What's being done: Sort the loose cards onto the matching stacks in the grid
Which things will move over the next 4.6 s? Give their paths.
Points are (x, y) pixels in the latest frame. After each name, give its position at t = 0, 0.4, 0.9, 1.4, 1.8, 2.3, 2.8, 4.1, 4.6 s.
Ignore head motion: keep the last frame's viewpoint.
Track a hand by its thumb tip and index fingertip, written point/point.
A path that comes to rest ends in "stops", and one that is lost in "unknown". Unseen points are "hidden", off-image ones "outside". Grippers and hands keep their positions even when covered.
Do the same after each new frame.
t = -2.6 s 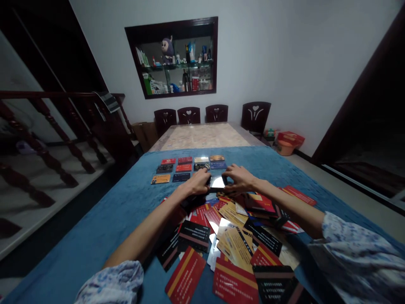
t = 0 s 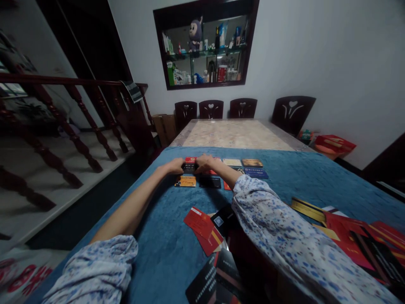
dark navy card with QR code: (224, 218) (224, 218) (224, 218) (224, 218) (224, 218) (224, 218) (224, 219) (218, 204) (216, 198)
left hand: (181, 172)/(186, 171) (181, 172)/(186, 171) (179, 171)/(186, 165) (181, 173)/(187, 168) (187, 184)/(193, 181) (204, 206)/(211, 202) (221, 232)/(219, 226) (206, 205)/(212, 203) (204, 202)/(210, 191)
right hand: (196, 174)/(196, 167) (197, 174)/(196, 167) (197, 173)/(198, 166) (210, 171)/(209, 171) (223, 183)/(221, 184) (233, 208)/(228, 204) (239, 220)/(223, 212) (233, 202)/(222, 194) (233, 201)/(220, 188)

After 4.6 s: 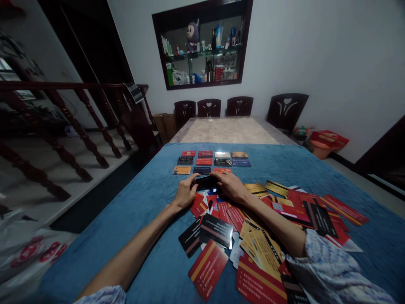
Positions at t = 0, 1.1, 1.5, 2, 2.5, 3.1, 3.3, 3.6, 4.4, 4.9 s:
dark navy card with QR code: (205, 182) (205, 182) (205, 182) (203, 184) (202, 177) (202, 169) stops
left hand: (196, 184)/(201, 176) (194, 187)/(200, 176) (195, 189)/(200, 176) (194, 190)/(200, 177) (192, 183)/(198, 174) (193, 176)/(197, 170) (194, 175)/(198, 170) (194, 175)/(197, 171) (193, 175)/(196, 172) (191, 176)/(196, 172)
right hand: (219, 184)/(210, 174) (215, 190)/(208, 175) (214, 190)/(210, 175) (213, 191)/(210, 178) (211, 184)/(210, 174) (209, 177)/(207, 169) stops

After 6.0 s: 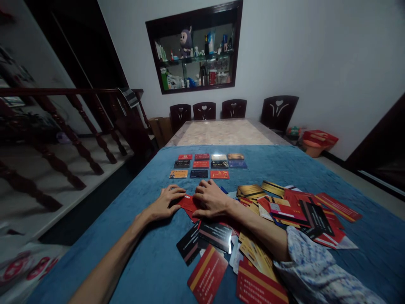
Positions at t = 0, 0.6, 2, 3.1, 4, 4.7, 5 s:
red card: (188, 203) (187, 203) (187, 193) (195, 186) (190, 191) stops
left hand: (181, 206)/(188, 197) (181, 203)/(187, 200) (180, 195)/(186, 188) (182, 191)/(185, 190) (180, 192)/(183, 191) (181, 193)/(186, 187) (181, 194)/(186, 183)
right hand: (191, 218)/(197, 202) (194, 211)/(198, 202) (200, 196)/(194, 186) (201, 180)/(198, 179) (200, 188)/(196, 184) (203, 193)/(196, 183) (203, 192)/(195, 181)

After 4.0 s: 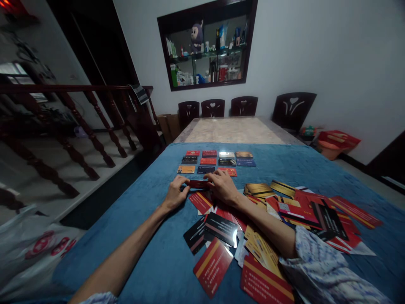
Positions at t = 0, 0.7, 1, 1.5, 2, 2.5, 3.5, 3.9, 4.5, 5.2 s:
red card: (199, 184) (198, 184) (197, 183) (197, 181) (196, 176) (193, 163) (191, 149) (192, 150) stops
left hand: (187, 186)/(190, 185) (188, 187)/(193, 181) (188, 187)/(193, 178) (191, 187)/(193, 173) (188, 184)/(194, 171) (187, 170)/(192, 161) (187, 154)/(187, 151) (188, 154)/(189, 154) (189, 157)/(188, 157) (183, 153)/(188, 149)
right hand: (207, 183)/(203, 179) (209, 188)/(203, 178) (210, 187)/(202, 177) (208, 186)/(203, 173) (207, 183)/(203, 171) (203, 171)/(201, 162) (199, 153)/(198, 151) stops

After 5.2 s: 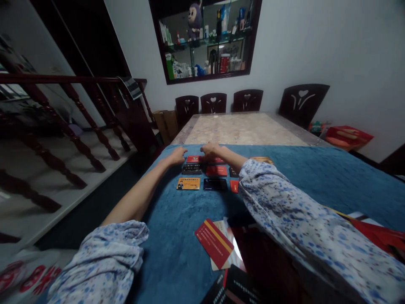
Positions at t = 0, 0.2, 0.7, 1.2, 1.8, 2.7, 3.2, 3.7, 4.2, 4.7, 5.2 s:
blue card: (241, 224) (241, 224) (241, 224) (241, 224) (241, 224) (247, 216) (253, 217) (254, 219) (259, 222) (253, 211) (250, 209)
left hand: (182, 159)/(189, 154) (179, 158)/(186, 154) (189, 168)/(195, 168) (207, 185)/(212, 186) (237, 217)/(231, 215) (231, 202)/(231, 203) (239, 213)/(238, 209) (236, 218)/(239, 212) (231, 207)/(238, 210) (230, 200)/(238, 198) (225, 207)/(235, 194)
right hand: (203, 161)/(203, 155) (206, 158)/(202, 154) (215, 164)/(213, 167) (236, 188)/(234, 190) (251, 218)/(241, 208) (248, 206)/(239, 198) (250, 216)/(240, 202) (248, 216)/(243, 207) (257, 208)/(246, 208) (254, 200)/(242, 192) (256, 203)/(243, 192)

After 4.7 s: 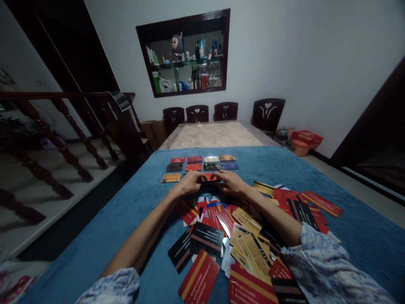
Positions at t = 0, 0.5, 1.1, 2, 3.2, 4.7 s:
blue card: (209, 186) (208, 186) (208, 186) (219, 176) (231, 163) (232, 164)
left hand: (200, 185)/(207, 184) (198, 191)/(205, 182) (198, 193)/(204, 184) (210, 183)/(213, 178) (222, 168)/(226, 166) (226, 175)/(228, 176)
right hand: (217, 184)/(210, 180) (219, 187)/(211, 180) (217, 192)/(212, 181) (227, 182)/(222, 173) (237, 169)/(234, 164) (243, 171)/(237, 168)

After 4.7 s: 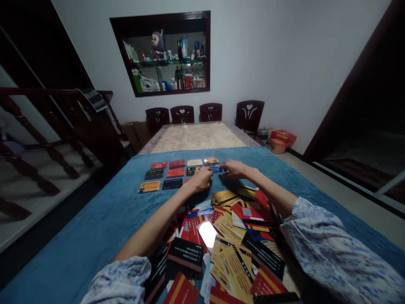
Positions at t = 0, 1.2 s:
left hand: (209, 181)/(211, 181) (215, 198)/(216, 202)
right hand: (226, 175)/(220, 172) (230, 197)/(225, 196)

